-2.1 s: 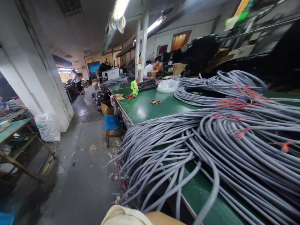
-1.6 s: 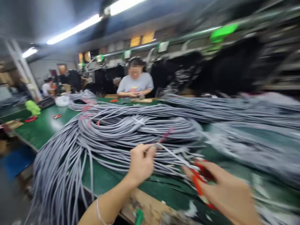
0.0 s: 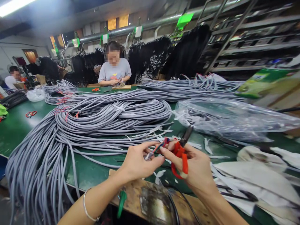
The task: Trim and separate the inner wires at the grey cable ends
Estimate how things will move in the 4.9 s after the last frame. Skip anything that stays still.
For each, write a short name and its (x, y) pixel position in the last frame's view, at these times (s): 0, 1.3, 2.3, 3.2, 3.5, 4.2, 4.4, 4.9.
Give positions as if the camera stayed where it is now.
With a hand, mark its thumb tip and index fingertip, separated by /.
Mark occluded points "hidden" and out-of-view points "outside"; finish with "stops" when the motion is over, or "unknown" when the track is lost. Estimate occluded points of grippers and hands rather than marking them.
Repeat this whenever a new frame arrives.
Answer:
red-handled scissors: (180, 155) (179, 154) (167, 166) (185, 158) (190, 156) stops
grey cable with coloured wires: (149, 156) (151, 148) (149, 145) outside outside hidden hidden hidden
grey cable with wrapped end: hidden hidden hidden hidden hidden (109, 153) (115, 146) (146, 144)
left hand: (162, 158)/(161, 143) (152, 152)/(153, 148) (141, 148)/(158, 154) outside outside (103, 152)/(100, 153) (112, 142)/(106, 146) (147, 150)/(147, 148)
right hand: (156, 147)/(169, 153) (156, 146)/(166, 153) (155, 150)/(159, 157) (172, 156)/(168, 158) (165, 162)/(170, 170) (177, 138)/(167, 138) (177, 135)/(169, 135) (157, 134)/(152, 139)

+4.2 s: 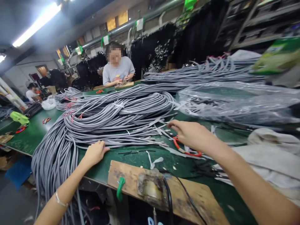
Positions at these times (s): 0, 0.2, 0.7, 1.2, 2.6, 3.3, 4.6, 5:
grey cable with wrapped end: (112, 148) (115, 140) (138, 135) (134, 135) (134, 140) (131, 136) (133, 139) (132, 133)
thin dark pick tool: hidden hidden (166, 127) (148, 125) (144, 146) (150, 145) (145, 148) (149, 152)
left hand: (107, 147)/(104, 148) (111, 136)/(107, 141) (140, 140)/(141, 139) (133, 137)/(137, 132) (133, 141)/(140, 138) (129, 137)/(134, 133) (132, 140)/(138, 138) (131, 133)/(135, 133)
right hand: (174, 128)/(166, 129) (172, 125)/(166, 126) (140, 124)/(143, 130) (143, 130)/(141, 135) (135, 139)/(139, 148) (139, 136)/(141, 147) (137, 139)/(139, 149) (134, 144)/(135, 155)

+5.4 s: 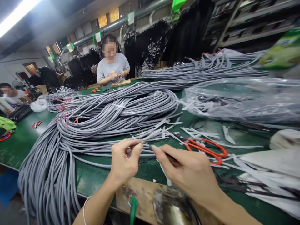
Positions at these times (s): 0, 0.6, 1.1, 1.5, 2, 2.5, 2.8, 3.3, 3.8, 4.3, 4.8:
grey cable with wrapped end: (141, 142) (147, 147) (146, 149) (146, 151) (146, 155) (138, 141) (139, 143) (145, 146) (135, 143) (140, 143) (142, 144)
thin dark pick tool: (169, 157) (170, 157) (167, 163) (166, 166) (168, 172) (170, 160) (168, 159) (166, 155) (174, 176) (165, 155) (169, 157)
left hand: (141, 144)/(146, 144) (146, 149)/(151, 147) (145, 150)/(152, 150) (144, 151)/(152, 151) (140, 147)/(149, 147) (136, 142)/(141, 141) (138, 144)/(144, 144) (143, 148)/(150, 149) (139, 139)/(142, 144) (141, 145)/(146, 143) (143, 147)/(146, 143)
right hand: (155, 147)/(161, 162) (155, 146)/(161, 164) (152, 152)/(155, 165) (150, 153)/(152, 164) (148, 159)/(149, 169) (157, 147)/(161, 162) (153, 147)/(159, 162) (150, 145)/(158, 165) (150, 161)/(151, 174) (150, 147)/(156, 161) (150, 147)/(158, 163)

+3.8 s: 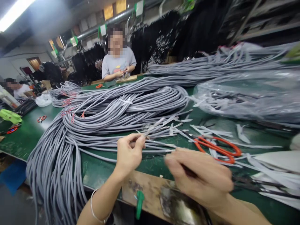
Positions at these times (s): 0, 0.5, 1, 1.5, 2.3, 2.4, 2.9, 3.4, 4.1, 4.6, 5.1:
grey cable with wrapped end: (143, 136) (148, 136) (151, 138) (145, 137) (147, 136) (149, 137) stops
thin dark pick tool: (187, 169) (176, 148) (179, 150) (179, 150) (179, 150) (182, 150) (184, 150) (181, 152) (177, 154) (181, 155) (175, 150)
left hand: (148, 132)/(150, 137) (149, 138)/(154, 137) (151, 140)/(154, 137) (148, 139)/(152, 139) (150, 136)/(155, 141) (151, 137)/(156, 141) (151, 137)/(156, 140) (151, 140)/(155, 142) (155, 136)/(151, 140) (152, 140)/(152, 141) (152, 139)/(153, 143)
right hand: (161, 153)/(161, 166) (160, 140)/(164, 154) (159, 140)/(167, 156) (146, 179)/(160, 195) (161, 141)/(168, 158) (160, 141)/(168, 159) (160, 138)/(169, 157) (162, 172)/(167, 188) (166, 142)/(165, 155) (166, 144)/(170, 159) (163, 141)/(166, 155)

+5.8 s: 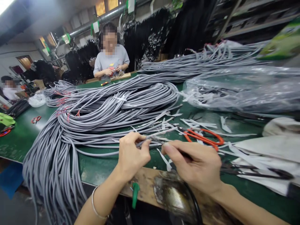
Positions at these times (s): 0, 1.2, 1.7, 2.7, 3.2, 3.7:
grey cable with wrapped end: (147, 139) (128, 130) (140, 135) (145, 136) (144, 133) (144, 130)
thin dark pick tool: (180, 152) (195, 138) (162, 139) hidden hidden (169, 146)
left hand: (147, 140)/(149, 142) (126, 124)/(132, 131) (137, 124)/(140, 133) (148, 132)/(143, 133) (140, 133)/(145, 139) (143, 134)/(149, 126)
right hand: (165, 145)/(162, 155) (181, 136)/(178, 148) (143, 136)/(156, 143) (157, 131)/(155, 139) (186, 116)/(186, 121) (155, 136)/(157, 150)

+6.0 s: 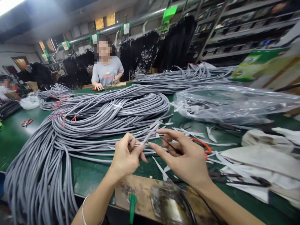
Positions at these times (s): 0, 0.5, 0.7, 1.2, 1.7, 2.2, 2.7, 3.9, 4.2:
grey cable with wrapped end: (141, 144) (145, 142) (142, 141) (145, 141) (151, 147) (135, 134) (144, 140) stops
thin dark pick tool: (170, 145) (176, 150) (184, 139) hidden hidden hidden (177, 142) (163, 155) (166, 149)
left hand: (148, 144)/(132, 147) (141, 143)/(146, 143) (140, 142)/(146, 142) (142, 144)/(148, 135) (147, 148)/(154, 143) (139, 136)/(141, 133) (146, 143)/(146, 138) (145, 143)/(145, 141) (145, 143)/(145, 140)
right hand: (151, 142)/(155, 135) (157, 142)/(155, 132) (166, 132)/(170, 127) (160, 136)/(162, 141) (159, 142)/(160, 146) (157, 174)/(162, 182) (146, 140)/(148, 141) (152, 142)/(148, 142) (153, 143)/(148, 145)

